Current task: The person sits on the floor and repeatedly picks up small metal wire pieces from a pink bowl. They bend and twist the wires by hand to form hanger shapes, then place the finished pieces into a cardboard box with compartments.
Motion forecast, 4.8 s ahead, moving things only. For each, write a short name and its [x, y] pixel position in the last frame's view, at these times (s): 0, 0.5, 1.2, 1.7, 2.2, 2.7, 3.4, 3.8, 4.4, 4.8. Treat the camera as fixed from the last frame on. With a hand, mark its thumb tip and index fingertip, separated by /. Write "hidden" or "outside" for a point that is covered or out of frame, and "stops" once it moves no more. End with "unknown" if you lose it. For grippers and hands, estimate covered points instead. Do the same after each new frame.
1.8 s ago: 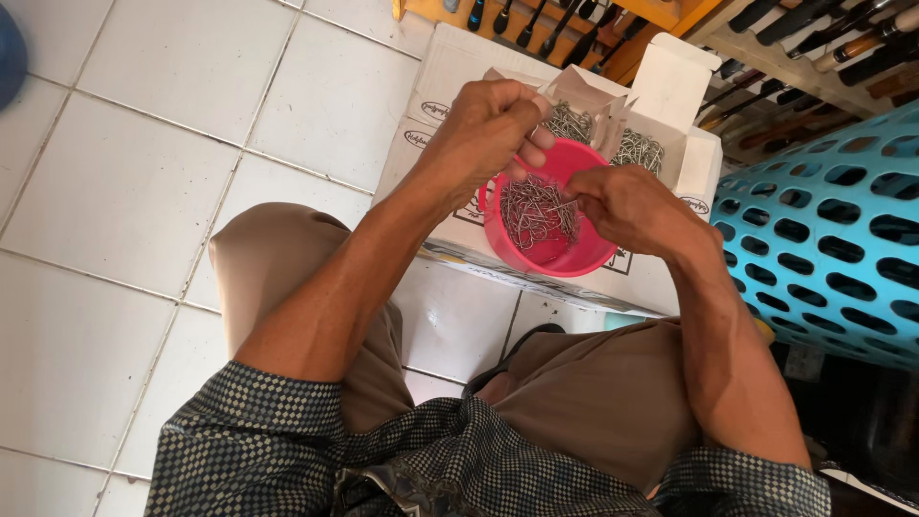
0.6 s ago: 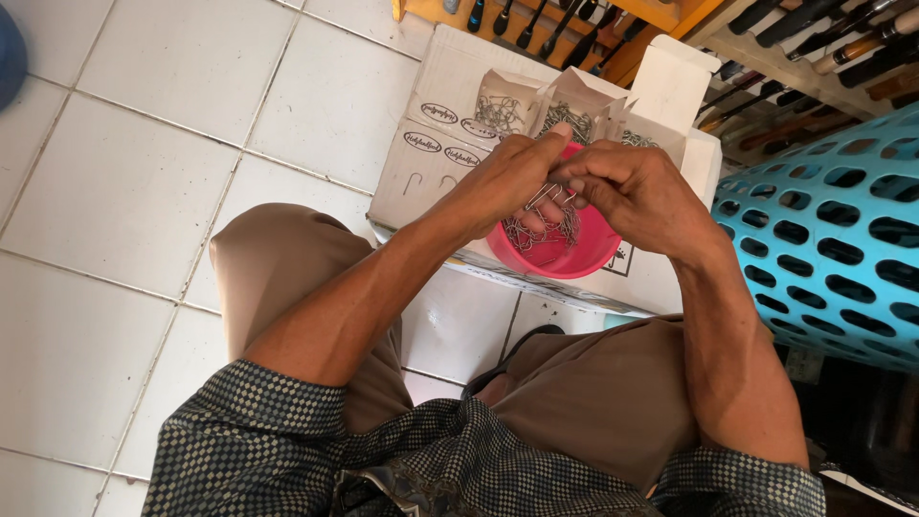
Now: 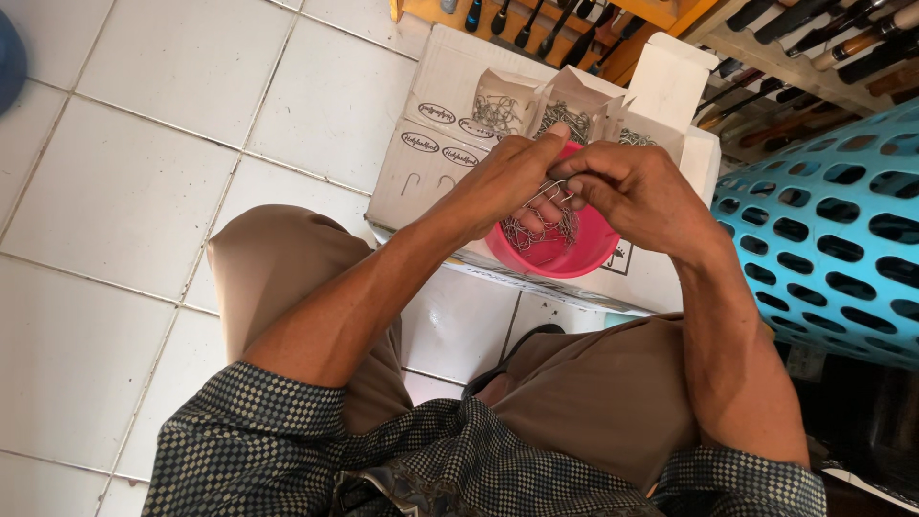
silver metal hook: [540, 191] [541, 173] [535, 170] [533, 156] [529, 149] [529, 152] [530, 151] [530, 154] [540, 187] [540, 187]
silver metal hook: [561, 191] [687, 132] hidden hidden hidden hidden hidden hidden hidden hidden
silver metal hook: hidden hidden hidden hidden hidden hidden hidden [577, 181] [554, 188] [552, 190]
left hand: [567, 124]/[574, 183] [558, 117]/[565, 162] [550, 113]/[558, 153] [544, 94]/[559, 143] [538, 89]/[555, 137] [538, 90]/[555, 139] [540, 90]/[555, 140] [542, 96]/[552, 144] [560, 132]/[565, 179] [561, 133]/[565, 180]
right hand: [573, 182]/[559, 179] [712, 124]/[697, 121] [692, 160]/[666, 161] [652, 136]/[634, 132] [552, 210]/[556, 225] [545, 209]/[559, 215] [541, 214]/[542, 218] [584, 188]/[574, 197] [557, 181]/[544, 173] [554, 184]/[541, 175]

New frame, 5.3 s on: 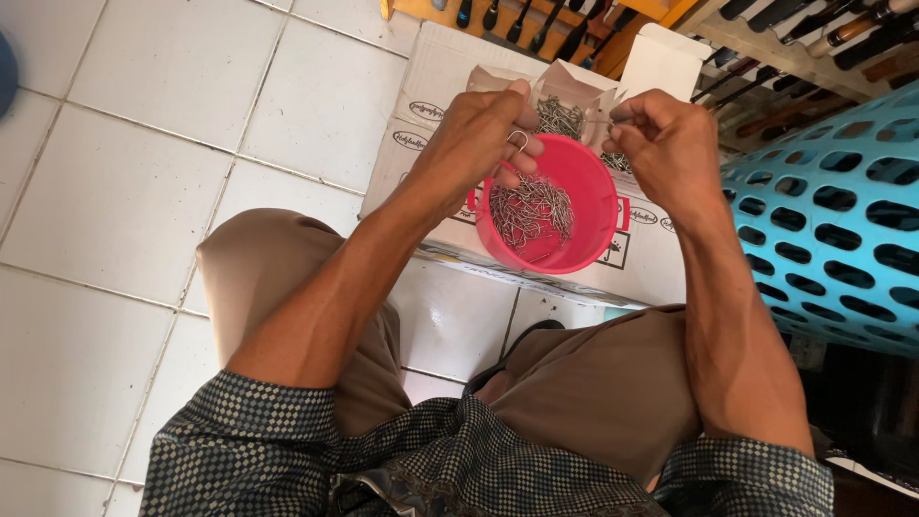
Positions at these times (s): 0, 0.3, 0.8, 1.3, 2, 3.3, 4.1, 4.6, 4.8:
silver metal hook: [517, 139] [514, 139] [512, 140] [513, 142] [514, 144] [518, 149] [536, 191] stops
silver metal hook: hidden hidden hidden hidden hidden [552, 181] [556, 200] stops
left hand: [523, 84]/[541, 126] [521, 81]/[538, 122] [519, 80]/[539, 124] [520, 82]/[539, 125] [519, 86]/[538, 129] [525, 91]/[541, 133] [555, 136]/[563, 186] stops
right hand: [614, 125]/[612, 122] [616, 118]/[602, 116] [544, 210]/[552, 222] [540, 197]/[552, 199] [540, 213]/[548, 216] [574, 186]/[575, 203] [562, 184]/[549, 182] [553, 186]/[540, 178] [553, 186]/[542, 180]

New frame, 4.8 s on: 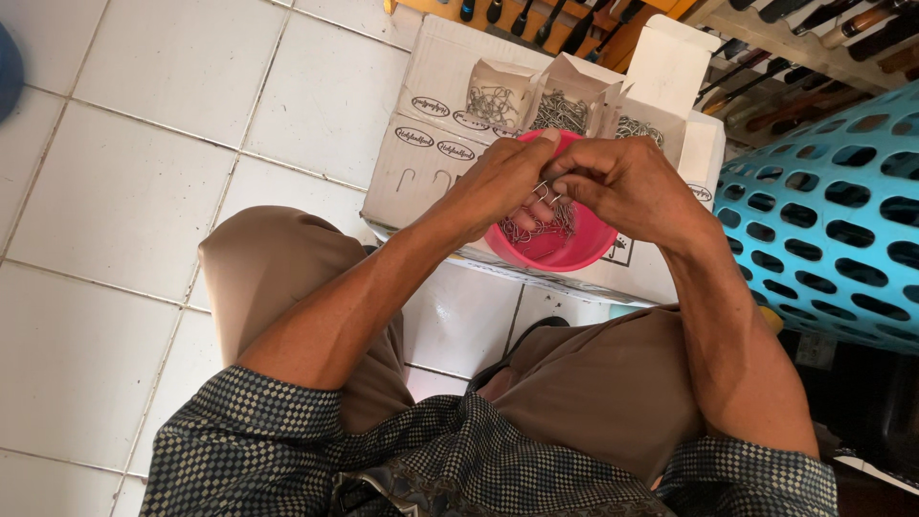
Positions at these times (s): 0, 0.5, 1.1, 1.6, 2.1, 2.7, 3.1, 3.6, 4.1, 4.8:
silver metal hook: [540, 190] [538, 188] [529, 170] [524, 157] [514, 140] [514, 141] [531, 164] [528, 166] [529, 170] [517, 134]
silver metal hook: [553, 197] [552, 195] [651, 123] hidden hidden hidden hidden hidden hidden hidden
silver metal hook: hidden hidden hidden hidden hidden [572, 172] [548, 161] [542, 160] [535, 176] [616, 105]
left hand: [557, 133]/[564, 182] [555, 128]/[565, 179] [544, 107]/[555, 159] [535, 91]/[551, 143] [516, 73]/[540, 118] [516, 74]/[537, 120] [536, 99]/[550, 141] [532, 99]/[549, 142] [533, 102]/[548, 145] [519, 141]/[532, 110]
right hand: [556, 183]/[545, 176] [553, 180]/[541, 172] [660, 110]/[657, 108] [677, 119]/[670, 120] [522, 182]/[522, 182] [579, 174]/[574, 187] [559, 157]/[554, 162] [555, 152]/[553, 164] [536, 170]/[534, 183] [629, 104]/[623, 119]

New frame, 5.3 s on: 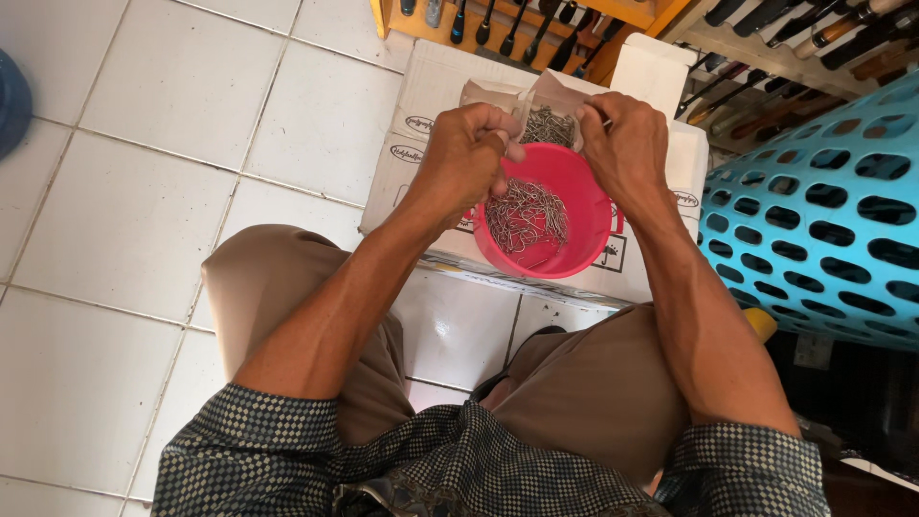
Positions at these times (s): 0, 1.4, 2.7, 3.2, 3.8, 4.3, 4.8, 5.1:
silver metal hook: [503, 141] [502, 161] [501, 156] [498, 155] [500, 153] [511, 166] stops
silver metal hook: hidden hidden hidden hidden [534, 197] [548, 178] [526, 173] [528, 174]
left hand: [500, 133]/[521, 134] [495, 162]/[514, 158] [496, 158]/[516, 157] [495, 156]/[515, 155] [496, 152]/[515, 151] [513, 126]/[525, 150] [516, 121]/[531, 152] [517, 115]/[533, 153]
right hand: [586, 110]/[580, 116] [544, 209]/[536, 212] [548, 196]/[536, 197] [530, 202]/[535, 203] [547, 198]/[542, 185] [553, 178]/[545, 170] [529, 166]/[530, 170] [530, 166]/[534, 172]

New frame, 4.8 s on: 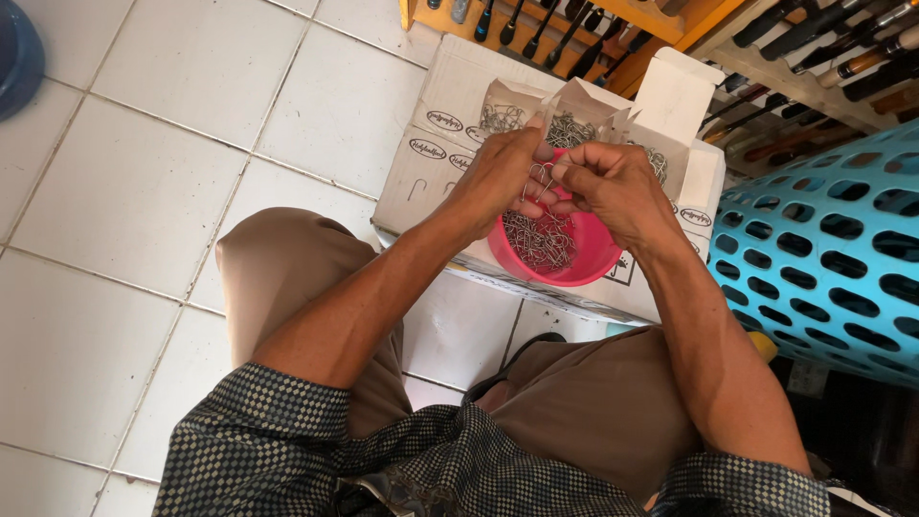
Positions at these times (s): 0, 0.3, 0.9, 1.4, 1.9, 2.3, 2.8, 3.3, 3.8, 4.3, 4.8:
silver metal hook: [537, 172] [539, 175] [533, 157] [532, 150] [530, 151] [530, 161] [539, 168] [547, 175] [542, 171] [543, 184] [550, 182]
silver metal hook: [549, 177] [550, 178] [614, 135] hidden hidden hidden hidden hidden hidden hidden hidden
silver metal hook: hidden hidden hidden hidden hidden hidden hidden [559, 196] [567, 169] [556, 210] [562, 195]
left hand: [545, 123]/[554, 156] [547, 118]/[557, 157] [542, 135]/[550, 147] [536, 128]/[547, 143] [530, 128]/[547, 138] [537, 141]/[548, 145] [535, 141]/[548, 148] [549, 175]/[556, 172] [543, 163]/[556, 160] [539, 184]/[547, 181] [547, 169]/[557, 184]
right hand: [553, 170]/[554, 175] [553, 171]/[557, 177] [628, 128]/[624, 131] [619, 113]/[615, 108] [563, 192]/[560, 199] [554, 207]/[561, 213] [546, 208]/[553, 210] [574, 203]/[562, 197] [586, 178]/[581, 176] [573, 209]/[566, 221] [572, 196]/[566, 206]

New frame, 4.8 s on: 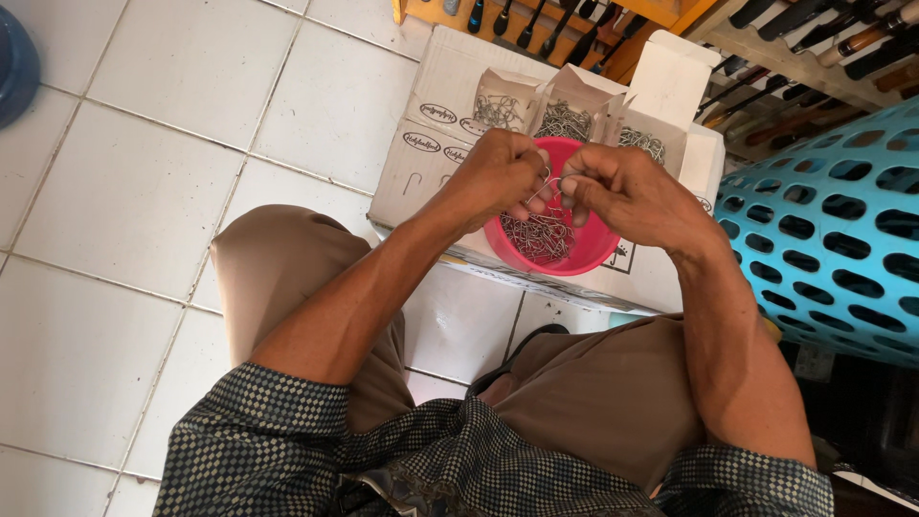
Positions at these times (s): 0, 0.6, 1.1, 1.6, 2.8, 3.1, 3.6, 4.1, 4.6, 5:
silver metal hook: [544, 171] [547, 180] [536, 148] [531, 143] [531, 150] [534, 151] [540, 170] [559, 175] [561, 180] [557, 185]
silver metal hook: [556, 184] [555, 180] [611, 118] hidden hidden hidden hidden hidden hidden hidden
left hand: [541, 157]/[552, 173] [548, 169]/[557, 177] [536, 143]/[544, 151] [524, 134]/[538, 142] [524, 143]/[536, 149] [526, 147]/[540, 150] [551, 179]/[562, 167] [548, 183]/[557, 183] stops
right hand: [566, 184]/[560, 195] [572, 185]/[560, 187] [617, 122]/[615, 135] [604, 112]/[590, 126] [573, 190]/[555, 193] [579, 186]/[562, 191] [591, 179]/[576, 182] [597, 184]/[584, 187] [580, 177]/[570, 176] [570, 182]/[560, 183]

